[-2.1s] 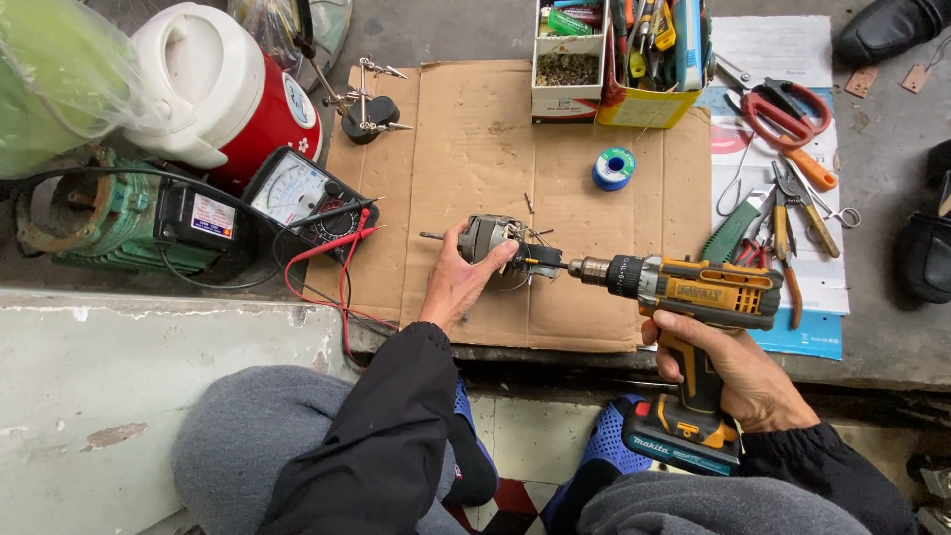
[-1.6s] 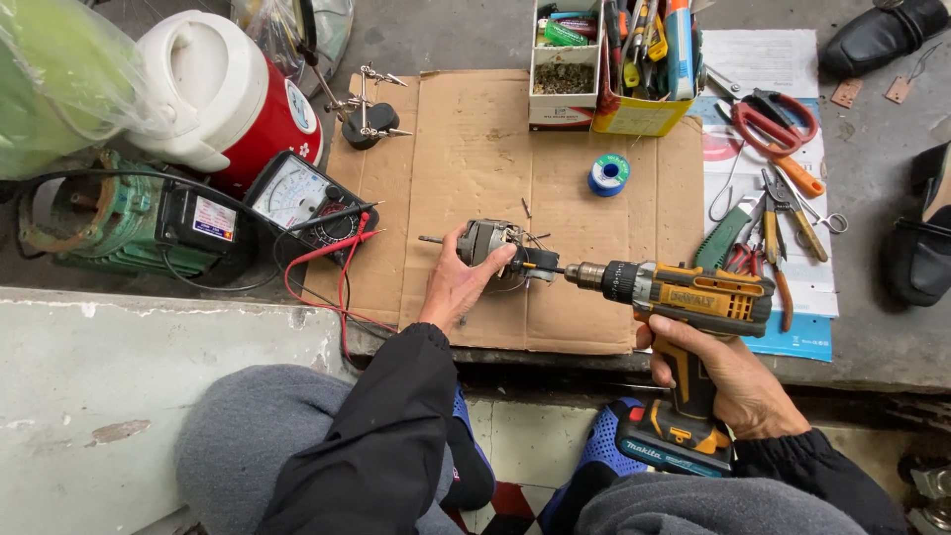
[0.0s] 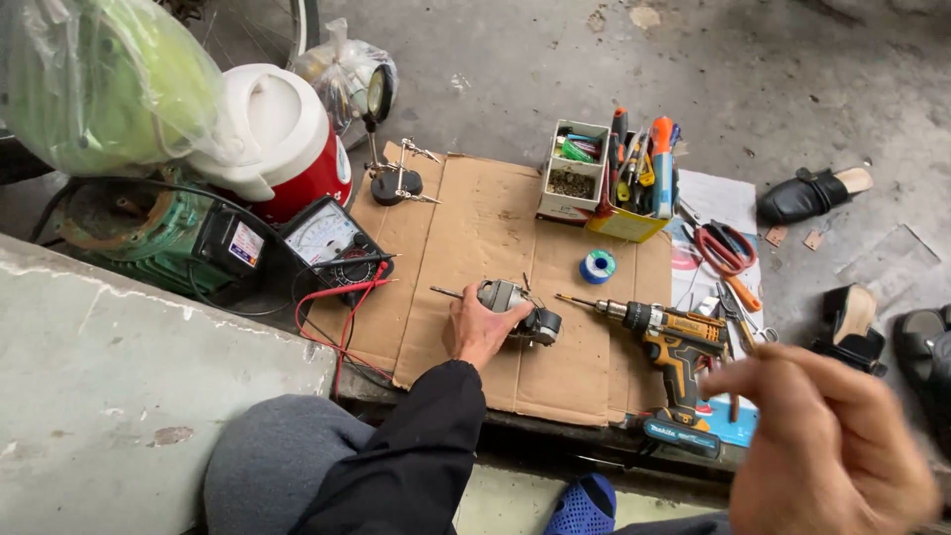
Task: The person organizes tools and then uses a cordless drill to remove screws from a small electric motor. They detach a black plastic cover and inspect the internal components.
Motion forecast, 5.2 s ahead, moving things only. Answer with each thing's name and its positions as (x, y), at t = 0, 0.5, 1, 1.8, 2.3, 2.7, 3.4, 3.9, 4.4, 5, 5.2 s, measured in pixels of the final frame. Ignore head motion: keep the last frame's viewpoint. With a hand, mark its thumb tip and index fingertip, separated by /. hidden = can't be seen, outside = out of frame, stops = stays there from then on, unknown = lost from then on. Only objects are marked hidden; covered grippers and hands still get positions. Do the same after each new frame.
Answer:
yellow and black cordless drill: (679, 340) (679, 340) (679, 340) (679, 340) (679, 340) (679, 340) (689, 340) (692, 327) (753, 368) (683, 372) (670, 369)
small gray electric motor: (501, 302) (513, 277) (505, 265) (509, 260) (503, 256) (512, 251) (511, 264) (517, 248) (517, 248) (511, 250) (507, 248)
black plastic motor cover: (541, 325) (541, 295) (544, 287) (544, 282) (537, 279) (542, 275) (554, 295) (553, 274) (553, 274) (536, 279) (535, 277)
left hand: (527, 303)/(480, 283) (523, 238)/(494, 257) (472, 235)/(475, 241) (483, 239)/(481, 250) (492, 237)/(474, 243) (493, 234)/(484, 216) (529, 293)/(548, 284) (534, 288)/(528, 287) (519, 282)/(514, 289) (531, 262)/(485, 224) (525, 261)/(482, 224)

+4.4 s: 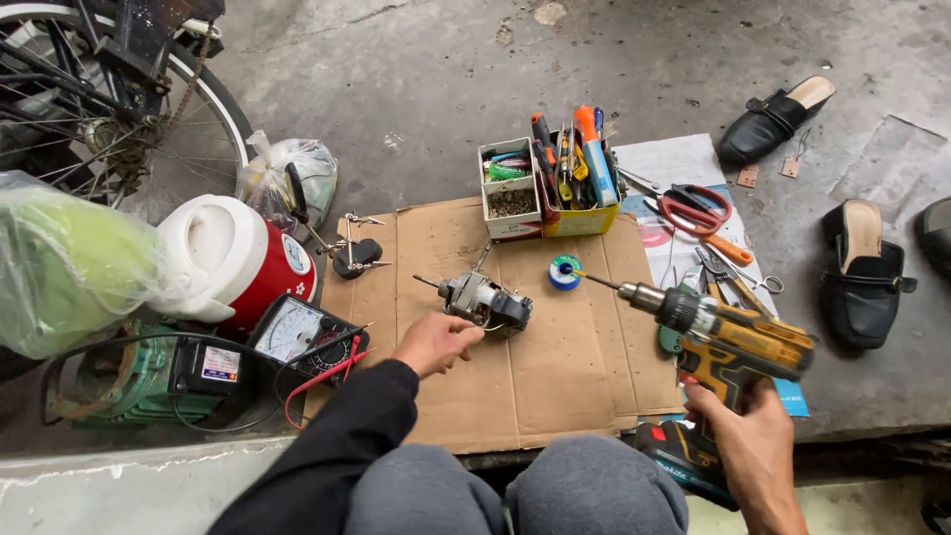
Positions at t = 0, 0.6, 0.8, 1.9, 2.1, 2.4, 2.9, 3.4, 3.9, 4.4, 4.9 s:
yellow and black cordless drill: (731, 352) (649, 380) (636, 380) (616, 387) (615, 389) (617, 390) (614, 386) (615, 385) stops
left hand: (476, 328)/(477, 335) (492, 301)/(443, 276) (485, 303)/(439, 277) (480, 315)/(443, 282) (476, 315)/(442, 285) (475, 315)/(445, 287) stops
right hand: (694, 393)/(710, 386) (621, 383)/(611, 370) (605, 385)/(595, 375) (591, 391)/(587, 379) (593, 390)/(587, 379) (591, 390)/(586, 377) (586, 389)/(582, 374) (590, 384)/(582, 377) (593, 382)/(586, 376) stops

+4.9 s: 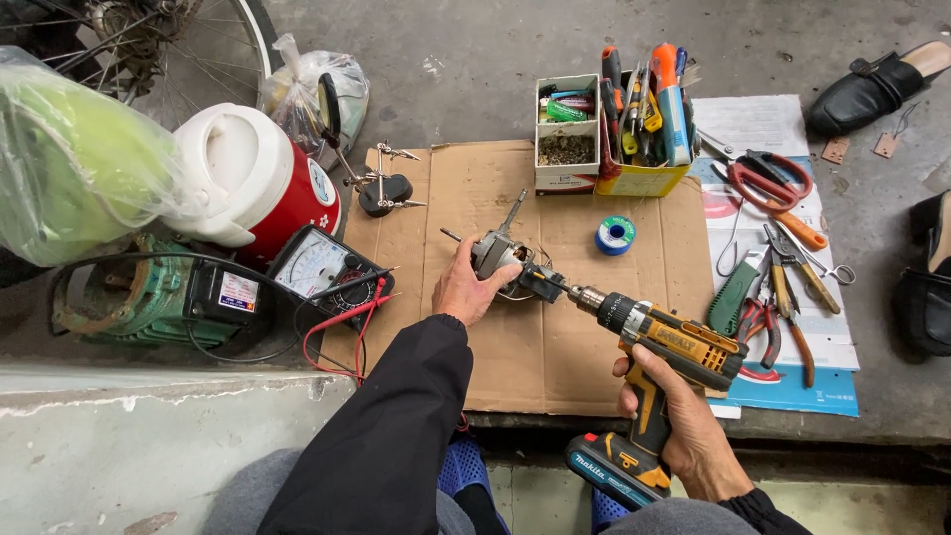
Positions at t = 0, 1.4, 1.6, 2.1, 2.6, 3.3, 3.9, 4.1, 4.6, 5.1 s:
yellow and black cordless drill: (669, 360) (715, 292) stops
black plastic motor cover: (544, 282) (546, 284) (546, 279) (590, 281) (646, 286) (570, 347) (534, 369) (529, 369) (551, 366) (547, 358)
left hand: (513, 271)/(482, 240) (525, 269)/(481, 239) (523, 266)/(479, 239) (524, 265)/(479, 239) (557, 311)/(557, 285) (542, 386)/(545, 365) (517, 364)/(524, 344) (504, 356)/(518, 340) (527, 365)/(536, 367) (526, 348)/(528, 348)
right hand: (641, 354)/(630, 344) (581, 289)/(609, 281) (539, 276)/(575, 275) (598, 276)/(606, 273) (698, 289)/(661, 292) (594, 376)/(590, 341) (558, 374)/(529, 382) (552, 377)/(523, 380) (572, 362)/(545, 367) (563, 357)/(540, 363)

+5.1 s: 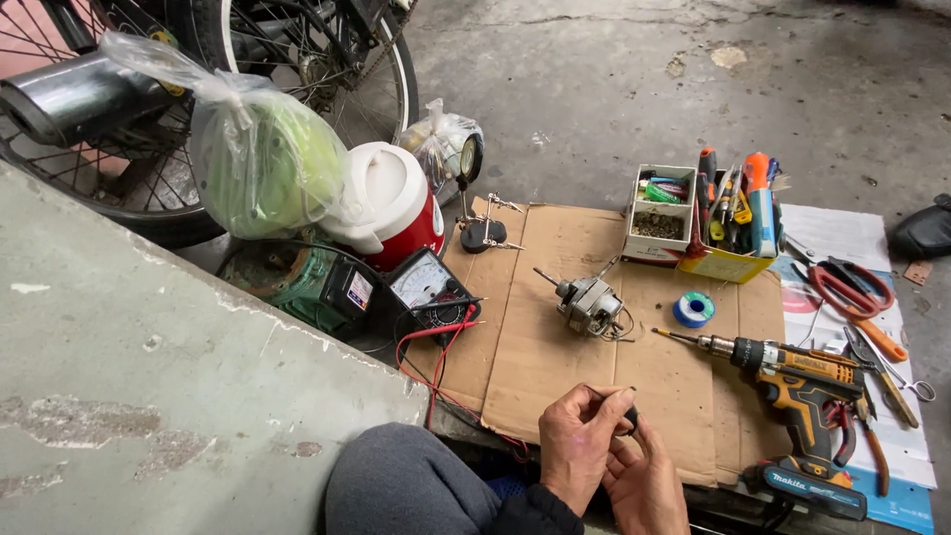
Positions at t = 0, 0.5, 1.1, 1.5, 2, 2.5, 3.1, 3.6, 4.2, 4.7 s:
black plastic motor cover: (629, 419) (633, 376) (617, 385) (606, 391) stops
red and black multimeter probes: (446, 317) (446, 317) (446, 317) (446, 317) (446, 317) (446, 317) (446, 317) (446, 317) (446, 317) (470, 289)
left hand: (628, 398)/(627, 400) (606, 361)/(622, 370) (596, 348)/(617, 341) (553, 259)/(551, 282) (445, 344)/(434, 320) (452, 340)/(432, 328) (432, 322)/(430, 323) (428, 310)/(427, 315) (420, 325)/(417, 333) (449, 307)/(446, 302)
right hand: (644, 421)/(617, 424) (667, 402)/(655, 400) (656, 401)/(629, 386) (655, 412)/(626, 393) (621, 416)/(597, 411) (605, 413)/(582, 412) (596, 421)/(576, 421) (592, 424)/(574, 424) (589, 429)/(573, 429) (598, 420)/(575, 421)

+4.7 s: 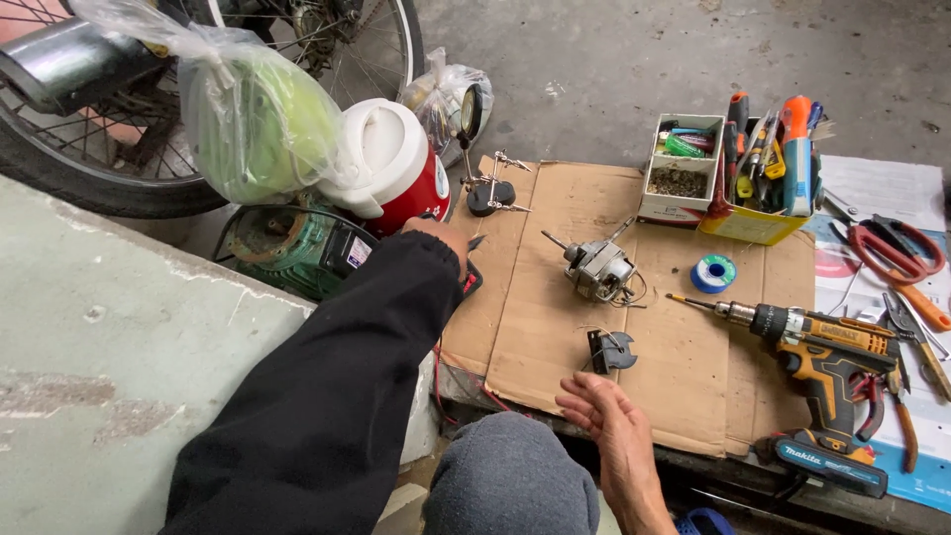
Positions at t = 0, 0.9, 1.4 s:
red and black multimeter probes: (473, 247) (686, 292) (631, 264)
left hand: (450, 265)/(447, 260) (623, 398)/(614, 365) (533, 334)/(524, 331)
right hand: (595, 378)/(573, 379) (696, 240)/(657, 281) (652, 224)/(618, 254)

